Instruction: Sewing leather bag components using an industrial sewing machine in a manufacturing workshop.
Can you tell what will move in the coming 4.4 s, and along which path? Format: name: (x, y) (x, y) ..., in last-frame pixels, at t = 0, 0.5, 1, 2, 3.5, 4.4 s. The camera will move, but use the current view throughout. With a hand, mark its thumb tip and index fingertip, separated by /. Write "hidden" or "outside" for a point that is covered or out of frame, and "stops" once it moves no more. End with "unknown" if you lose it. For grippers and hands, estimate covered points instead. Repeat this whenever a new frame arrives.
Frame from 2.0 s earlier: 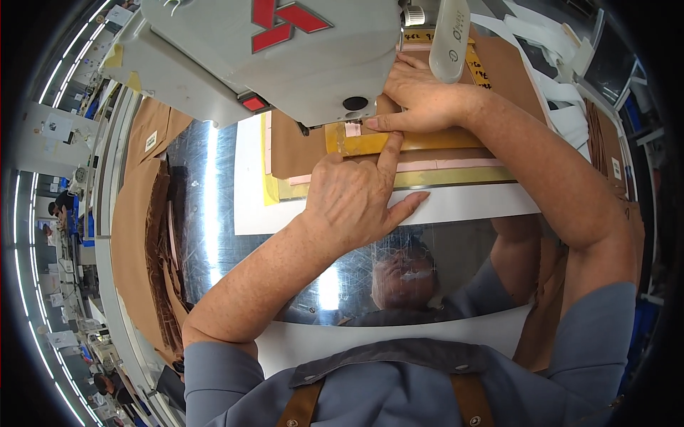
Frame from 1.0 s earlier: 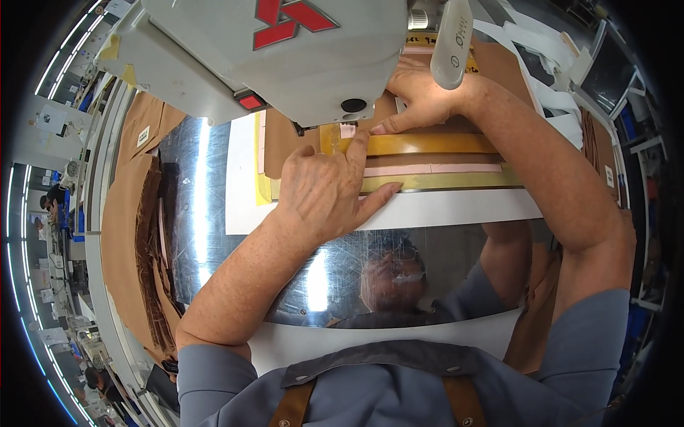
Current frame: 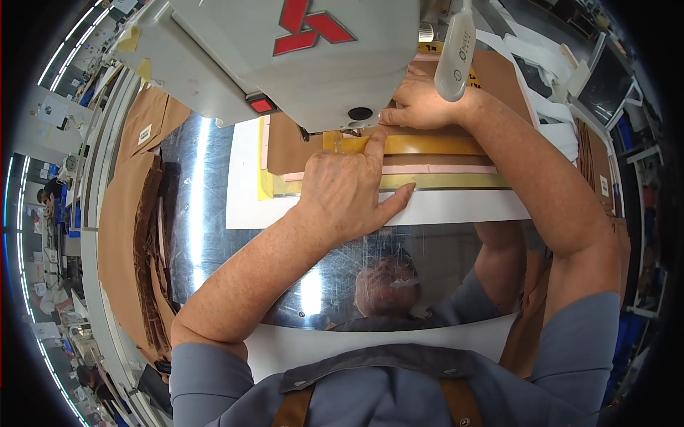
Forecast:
brown panel with labeled pocket: (425, 117) (427, 120) (421, 130) (417, 187) (418, 184) (407, 183)
yellow sewing template frame: (413, 106) (414, 107) (414, 123) (417, 178) (419, 181) (408, 180)
left hand: (406, 186)/(377, 133) (406, 190)/(374, 138) (398, 230)/(387, 165) (383, 287)/(376, 234) (368, 215)/(356, 161) (358, 211)/(347, 156)

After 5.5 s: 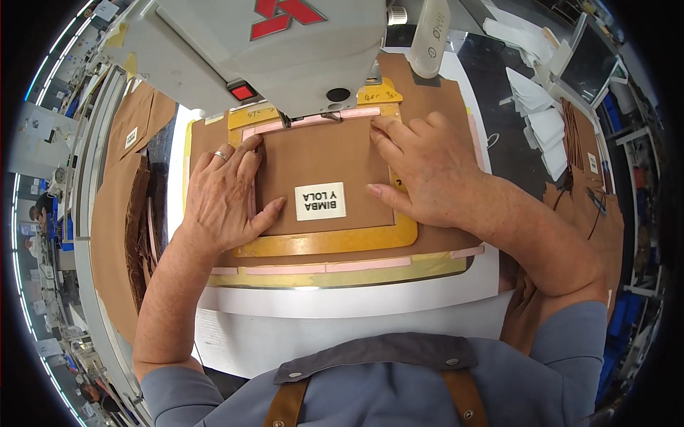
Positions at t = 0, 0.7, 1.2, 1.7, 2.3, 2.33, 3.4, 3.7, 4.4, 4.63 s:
brown panel with labeled pocket: (318, 176) (321, 170) (313, 180) stops
yellow sewing template frame: (318, 174) (316, 171) (310, 175) (309, 177) (306, 176) stops
left hand: (276, 202)/(252, 156) (296, 184)/(275, 140) (354, 174)/(355, 137) (351, 169)/(359, 128) (350, 179)/(358, 134) (350, 184)/(359, 137) (346, 201)/(354, 142) (345, 202)/(354, 139) (349, 211)/(362, 168) (350, 212)/(364, 180)
right hand: (383, 187)/(382, 135) (379, 192)/(384, 137) (384, 193)/(381, 141) (399, 225)/(385, 220) (388, 244)/(380, 223) (388, 245)/(380, 224) (389, 249)/(380, 224) (388, 249)/(375, 222) (413, 164)/(409, 114) (418, 163)/(412, 114)

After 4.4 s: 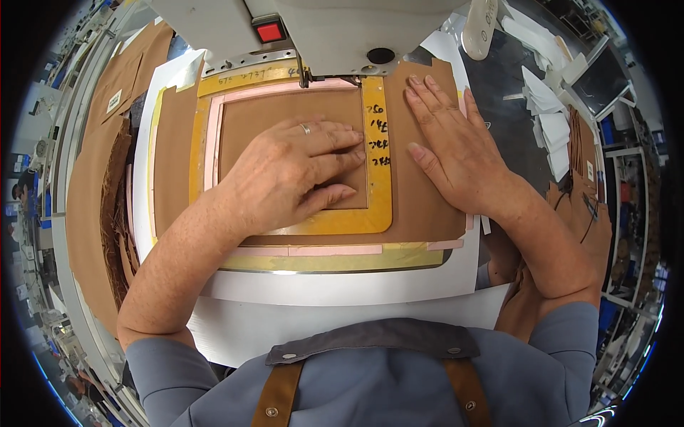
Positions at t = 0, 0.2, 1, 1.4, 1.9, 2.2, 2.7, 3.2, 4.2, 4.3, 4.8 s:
brown panel with labeled pocket: (294, 153) (295, 152) (293, 154) (291, 154) (289, 138) (288, 121) (289, 96) (306, 91) (296, 90) (286, 87) (378, 63)
yellow sewing template frame: (291, 146) (291, 145) (288, 149) (286, 148) (289, 133) (290, 114) (291, 87) (304, 79) (301, 77) (300, 76) (402, 59)
left hand: (338, 192)/(358, 145) (339, 192)/(358, 158) (335, 158)/(352, 113) (336, 158)/(353, 111) (337, 156)/(355, 107) (339, 140)/(347, 101) (324, 85)/(322, 72) (329, 70)/(325, 55) (260, 86)/(252, 72) (243, 106)/(236, 72) (237, 173)/(229, 136)
right hand: (414, 146)/(415, 92) (420, 146)/(419, 93) (380, 235)/(368, 208) (380, 236)/(368, 209) (376, 224)/(366, 195) (377, 203)/(364, 172) (369, 173)/(360, 135) (377, 133)/(368, 102) (383, 141)/(372, 102) (388, 140)/(376, 99) (492, 109)/(509, 92)

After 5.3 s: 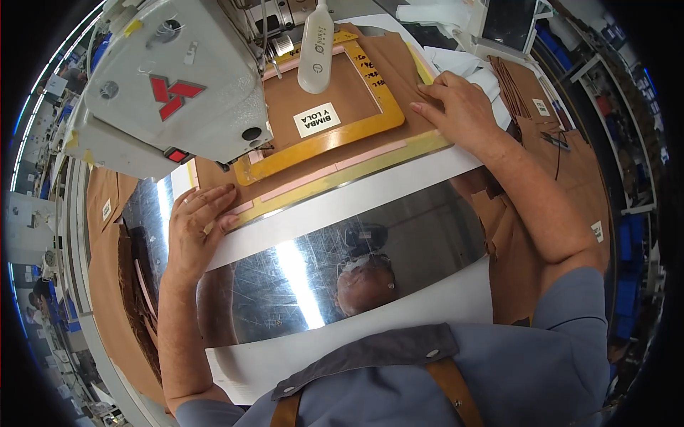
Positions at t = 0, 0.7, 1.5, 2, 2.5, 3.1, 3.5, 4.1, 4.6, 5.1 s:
brown panel with labeled pocket: (312, 105) (348, 161) (358, 228) (421, 228) (532, 189) (563, 218) (563, 218) (563, 218) (536, 171) (556, 194)
stack of brown panels with pockets: (550, 203) (550, 203) (550, 203) (550, 203) (550, 203) (550, 203) (550, 203) (550, 203) (532, 201) (556, 224)
left hand: (229, 217)/(229, 193) (229, 239)/(230, 234) (306, 341)/(300, 317) (338, 343)/(332, 318) (355, 342)/(355, 319) (335, 336)/(330, 320) (328, 332)/(330, 319) (306, 315)/(305, 304) (307, 309)/(303, 296) (381, 312)/(377, 290)
right hand: (415, 107)/(424, 87) (472, 177)/(473, 151) (488, 209)/(487, 196) (555, 191)/(552, 175) (615, 215)/(616, 209) (487, 111)/(488, 109) (477, 100)/(478, 97) (582, 265)/(588, 260) (563, 264)/(542, 239) (595, 252)/(583, 226)

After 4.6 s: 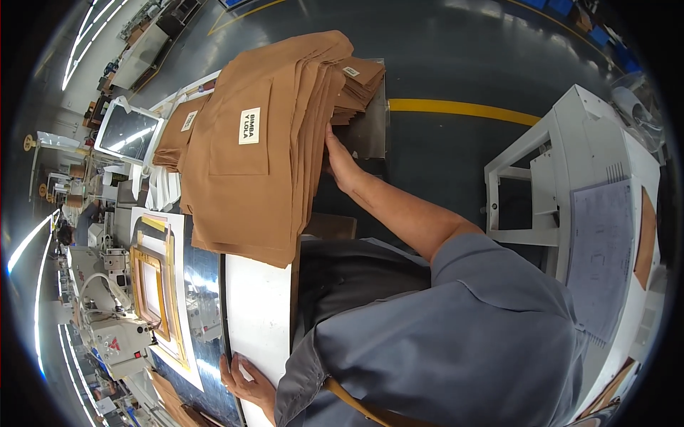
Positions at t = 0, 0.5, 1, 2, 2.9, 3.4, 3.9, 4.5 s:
brown panel with labeled pocket: (237, 139) (241, 134) (241, 142) (264, 127) (227, 152) stops
stack of brown panels with pockets: (256, 152) (258, 146) (252, 155) (275, 142) (227, 176) stops
small white reinforcement strip: hidden hidden hidden hidden (167, 184) (160, 190) (195, 315) (175, 305)
left hand: (240, 362)/(234, 357) (250, 331)/(240, 323) (260, 328)/(248, 318) (266, 338)/(249, 329) (244, 347)/(234, 340) (239, 348)/(230, 342) (191, 320)/(181, 318) (203, 317)/(177, 315)
right hand: (328, 122)/(320, 131) (296, 90)/(293, 89) (276, 94)/(282, 80) (347, 40)/(360, 33) (170, 181)/(171, 179) (159, 188)/(159, 185) (193, 308)/(191, 305) (199, 307)/(176, 286)

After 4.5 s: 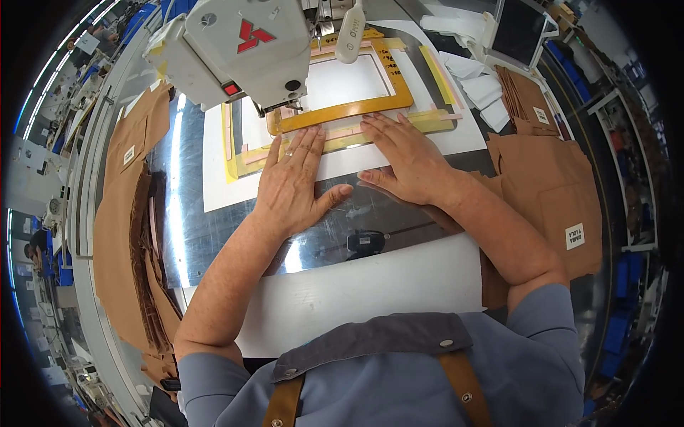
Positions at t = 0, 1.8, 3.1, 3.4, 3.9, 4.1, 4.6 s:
plain brown panel: hidden (133, 257) (341, 187) (350, 198) (373, 223) (381, 230) (370, 196)
left hand: (351, 189)/(321, 132) (134, 198)/(131, 197) (424, 277)/(422, 235) (449, 255)/(461, 217) (355, 239)/(341, 192) (330, 207)/(308, 179) (336, 143)/(299, 124)
right hand: (362, 177)/(368, 124) (416, 105)/(431, 84) (435, 146)/(440, 108) (444, 198)/(447, 139) (499, 165)/(502, 139) (458, 138)/(465, 111) (433, 136)/(443, 118)

